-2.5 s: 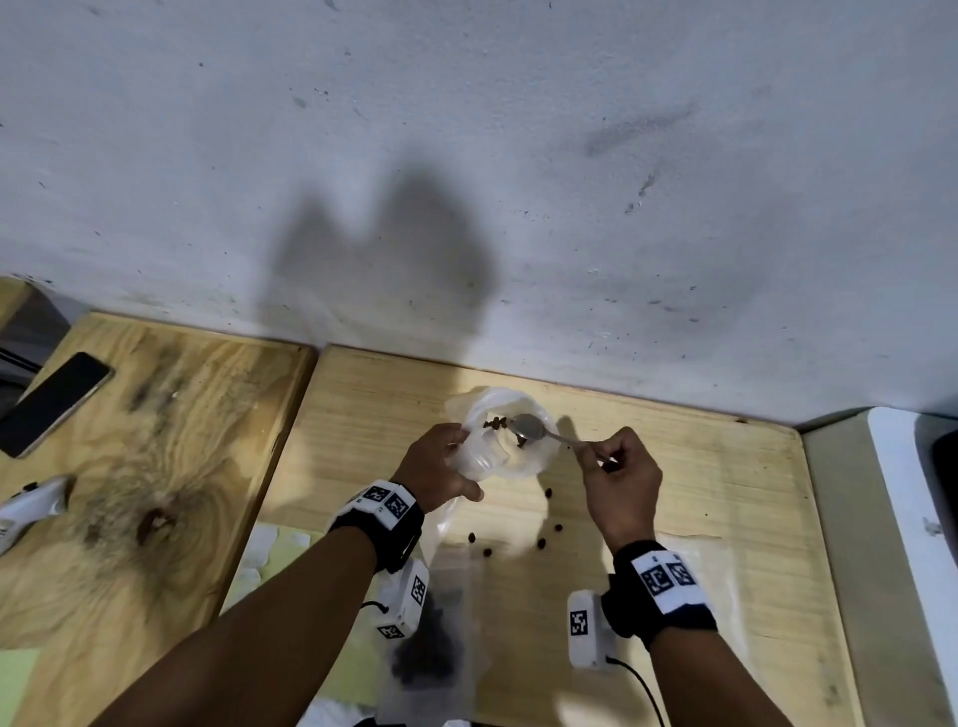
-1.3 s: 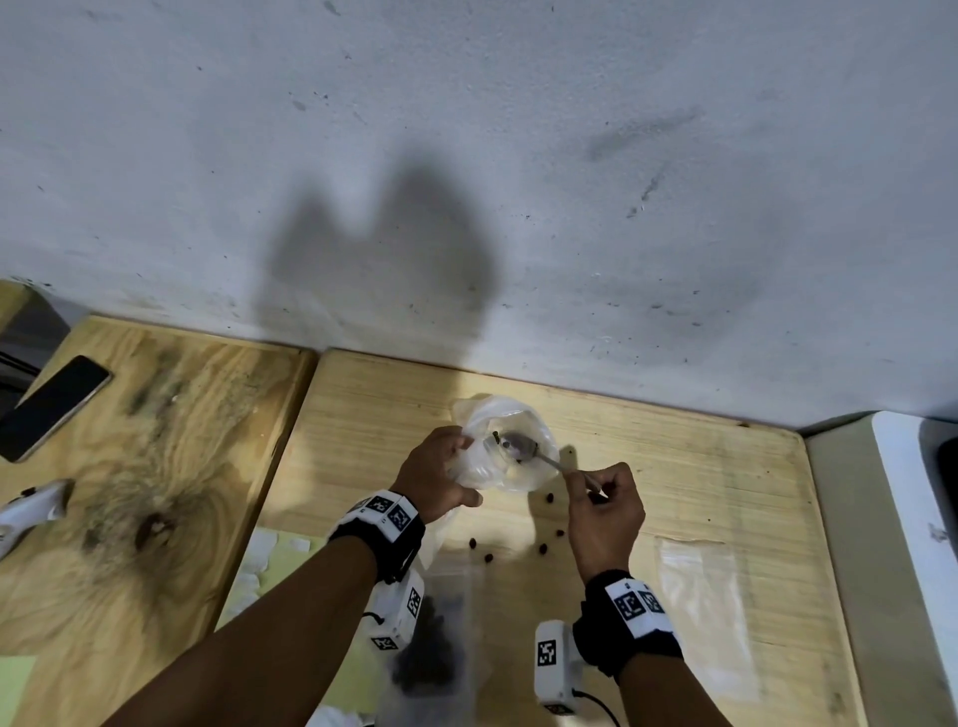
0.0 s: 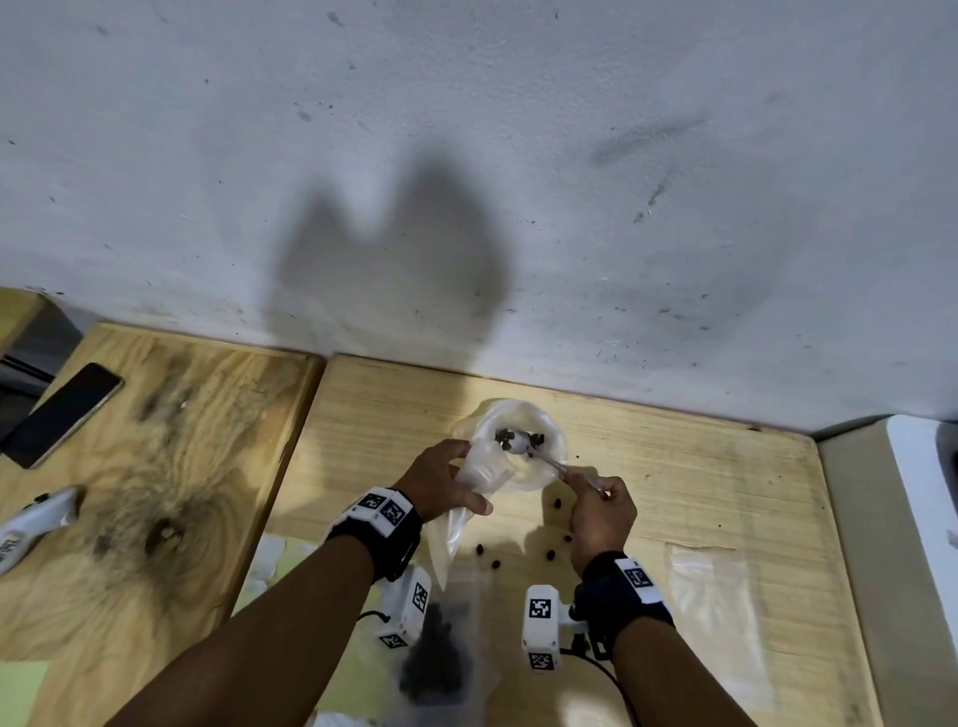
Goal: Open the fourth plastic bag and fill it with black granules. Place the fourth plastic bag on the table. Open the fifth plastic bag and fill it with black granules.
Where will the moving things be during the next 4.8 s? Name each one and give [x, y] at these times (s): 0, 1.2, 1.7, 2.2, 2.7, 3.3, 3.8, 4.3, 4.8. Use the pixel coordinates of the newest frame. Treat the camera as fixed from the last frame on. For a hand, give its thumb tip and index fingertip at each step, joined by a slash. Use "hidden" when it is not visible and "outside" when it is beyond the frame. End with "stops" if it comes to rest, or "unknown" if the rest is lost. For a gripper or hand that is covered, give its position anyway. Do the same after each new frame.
clear zip plastic bag: [464, 507] [470, 502] [473, 526] [516, 538] [521, 547] [492, 574] [434, 654] [446, 648] [446, 648]
left hand: [494, 514]/[477, 453] [494, 510]/[467, 455] [505, 538]/[480, 475] [495, 462]/[484, 476] [513, 472]/[506, 483] [455, 491]/[456, 495] [399, 634]/[407, 617] [487, 558]/[480, 552] [702, 608]/[691, 605]
right hand: [568, 477]/[589, 492] [590, 471]/[606, 483] [561, 479]/[547, 464] [546, 485]/[568, 466] [548, 481]/[576, 505] [519, 547]/[539, 536] [483, 644]/[460, 635] [582, 619]/[584, 601] [717, 646]/[765, 617]

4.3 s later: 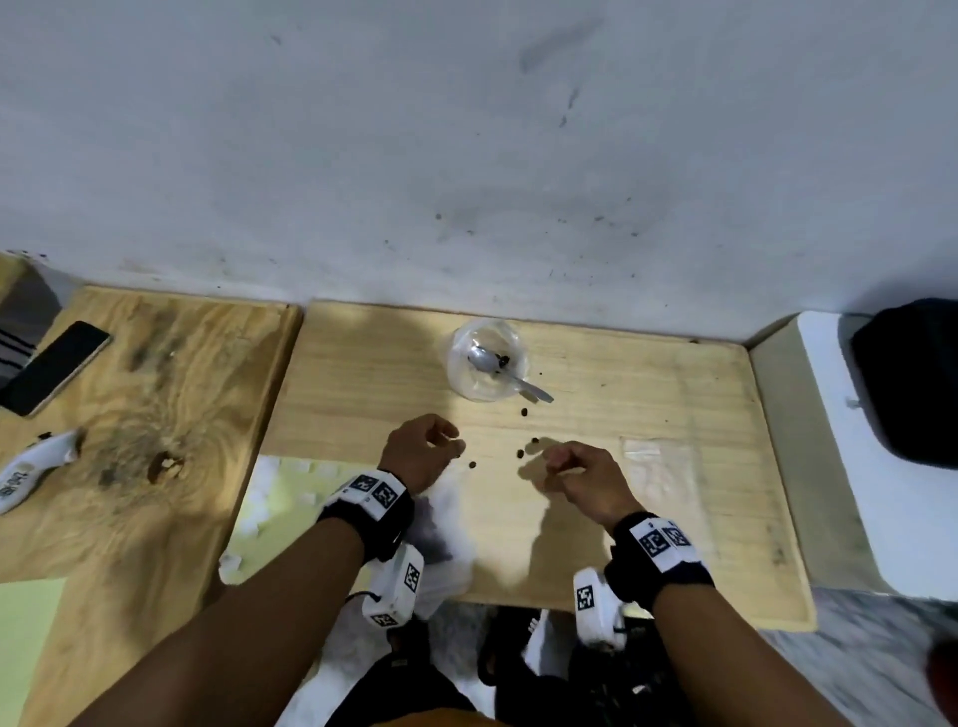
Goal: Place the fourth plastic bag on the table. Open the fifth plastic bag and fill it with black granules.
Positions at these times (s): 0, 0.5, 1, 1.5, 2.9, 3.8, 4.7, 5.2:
metal spoon: [506, 373] [506, 373] [506, 373] [506, 373] hidden hidden [507, 372] [514, 351]
clear zip plastic bag: [666, 487] [666, 487] [663, 484] [611, 413] [472, 413] [484, 384] [439, 401] [456, 403]
left hand: [463, 445]/[456, 440] [649, 476]/[640, 475] [644, 469]/[644, 453] [588, 389]/[608, 377] [482, 372]/[455, 395] [497, 421]/[500, 339] [470, 392]/[456, 348] [482, 384]/[460, 351]
right hand: [548, 489]/[548, 473] [665, 509]/[705, 488] [697, 488]/[703, 490] [658, 399]/[668, 373] [510, 374]/[522, 366] [505, 386]/[498, 386] [519, 375]/[544, 381] [530, 358]/[545, 361]

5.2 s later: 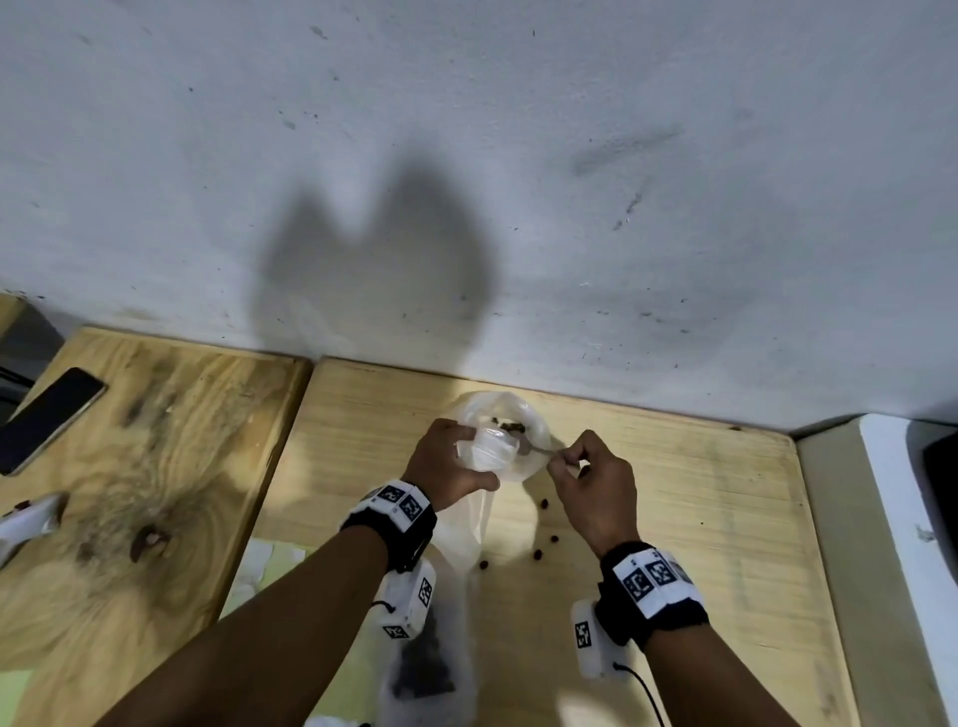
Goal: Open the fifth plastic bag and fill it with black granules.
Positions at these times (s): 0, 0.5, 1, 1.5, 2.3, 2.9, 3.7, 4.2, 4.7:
metal spoon: [539, 448] [548, 450] [532, 454] [545, 446] [552, 445] [544, 446] [537, 449] [567, 449] [576, 438]
clear zip plastic bag: [470, 502] [473, 505] [475, 523] [462, 498] [465, 506] [474, 514] [467, 505] stops
left hand: [501, 485]/[478, 436] [504, 511]/[488, 450] [506, 516]/[495, 464] [488, 492]/[473, 430] [490, 490]/[492, 455] [498, 504]/[500, 465] [480, 500]/[489, 467] [490, 502]/[481, 451] [487, 499]/[490, 458]
right hand: [556, 460]/[575, 470] [559, 455]/[574, 470] [542, 476]/[563, 493] [578, 468]/[602, 482] [576, 455]/[591, 468] [556, 448]/[571, 465] [566, 475]/[585, 486] [609, 466]/[630, 481] [609, 445]/[627, 459]

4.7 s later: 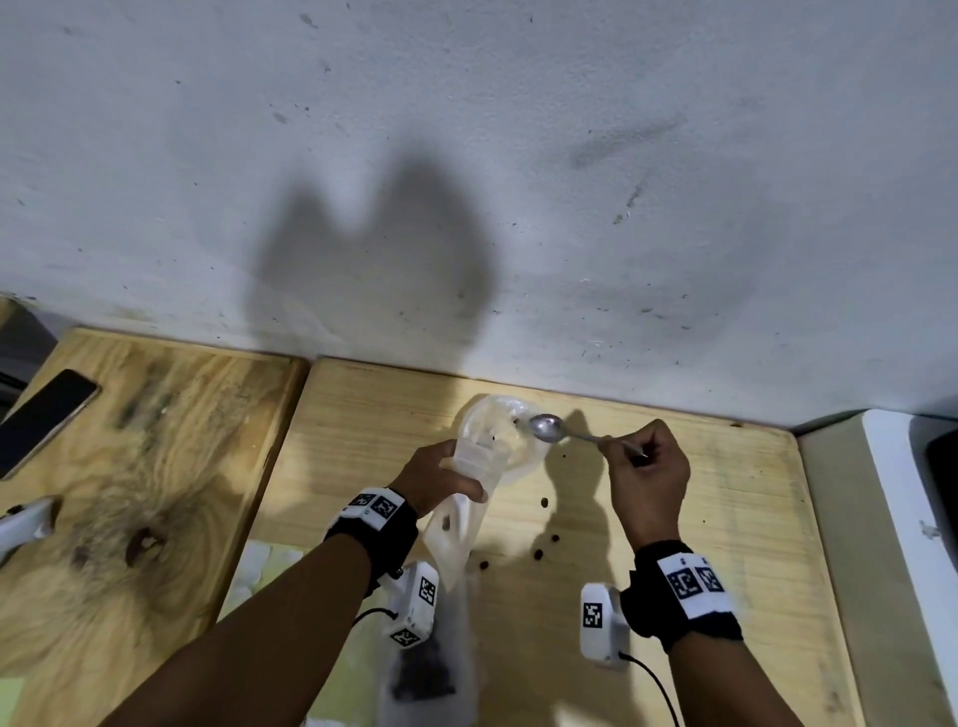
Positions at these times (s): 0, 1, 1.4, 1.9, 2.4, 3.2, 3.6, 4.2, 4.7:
metal spoon: [576, 436] [546, 448] [542, 461] [537, 471] [527, 468] [531, 455] [541, 455] [530, 449] [526, 451]
left hand: [486, 499]/[489, 458] [472, 499]/[479, 458] [473, 503]/[478, 446] [471, 496]/[474, 455] [469, 498]/[477, 466] [467, 493]/[471, 472] [480, 487]/[480, 460] [479, 501]/[484, 480] [475, 492]/[478, 473]
right hand: [610, 444]/[628, 457] [568, 469]/[584, 483] [562, 472]/[578, 483] [566, 476]/[579, 485] [557, 472]/[577, 480] [554, 472]/[575, 485] [573, 472]/[591, 486] [554, 470]/[568, 486] [548, 474]/[578, 489]

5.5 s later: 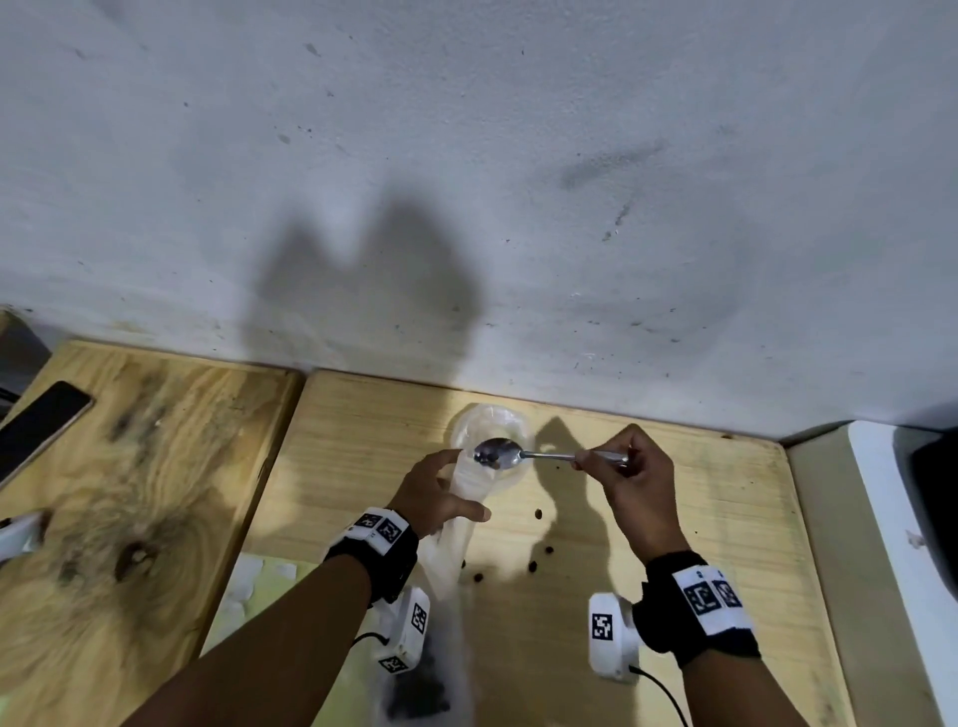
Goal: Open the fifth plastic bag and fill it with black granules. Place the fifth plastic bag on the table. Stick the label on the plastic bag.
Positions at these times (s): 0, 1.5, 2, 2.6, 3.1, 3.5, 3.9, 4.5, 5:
metal spoon: [539, 454] hidden hidden hidden hidden [526, 474] stops
clear zip plastic bag: [454, 522] [486, 525] [489, 507] [511, 512] [485, 525] [329, 558] [182, 573] [182, 568] [222, 584]
left hand: [489, 514]/[467, 455] [469, 457]/[452, 478] [485, 451]/[482, 464] [476, 440]/[490, 449] [461, 539]/[470, 505] [310, 587]/[319, 555] [165, 599]/[174, 571] [160, 585]/[169, 553] [204, 582]/[209, 541]
right hand: [579, 454]/[607, 462] [509, 474]/[527, 448] [519, 465]/[547, 479] [550, 487]/[576, 478] [514, 544]/[502, 494] [365, 598]/[351, 547] [293, 599]/[284, 575] [278, 576]/[283, 576] [235, 555]/[246, 563]

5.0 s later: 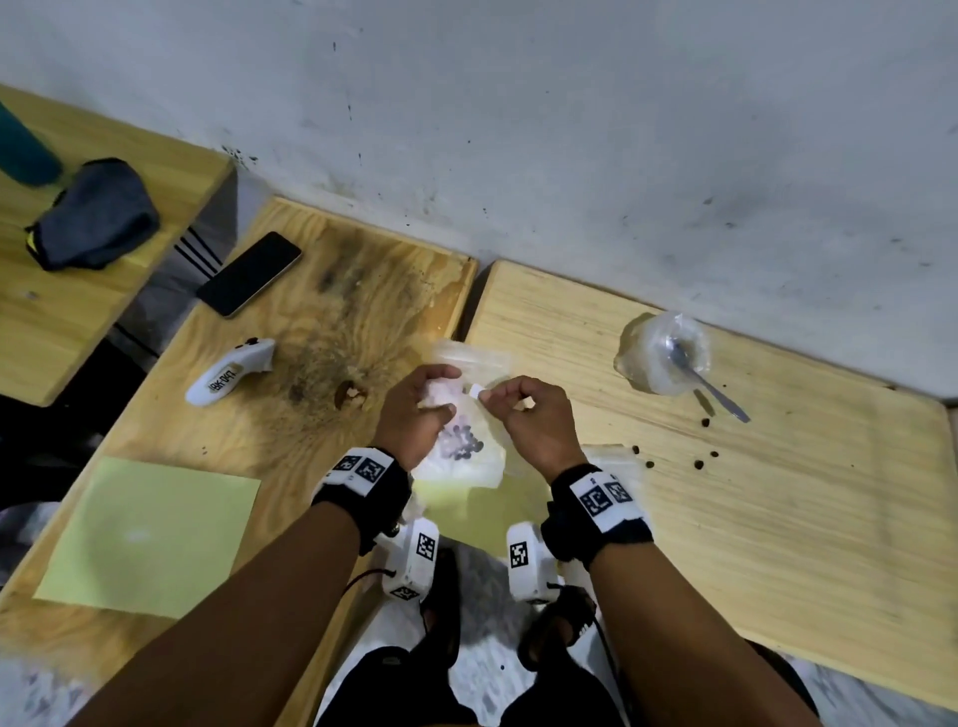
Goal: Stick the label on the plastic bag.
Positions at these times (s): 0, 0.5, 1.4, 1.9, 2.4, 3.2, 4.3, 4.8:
clear zip plastic bag: [617, 477] [617, 477] [617, 477] [617, 477] [617, 477] [606, 508] [462, 387] [444, 375]
clear zip plastic bag: [463, 417] [497, 425] [681, 459] [831, 559] [838, 561] stops
small white label: [477, 391] [499, 399] [692, 427] [845, 542] stops
left hand: [447, 413]/[457, 379] [492, 394]/[483, 385] [677, 446]/[677, 416] [837, 574]/[811, 537] [790, 522]/[792, 509] [583, 505]/[585, 493] [450, 390]/[457, 370] [429, 376]/[437, 357]
right hand: [485, 392]/[494, 401] [508, 398]/[543, 401] [712, 484]/[717, 468] [853, 590]/[858, 570] [819, 555]/[836, 540] [614, 523]/[646, 493] [545, 448]/[540, 433] [510, 439]/[505, 434]

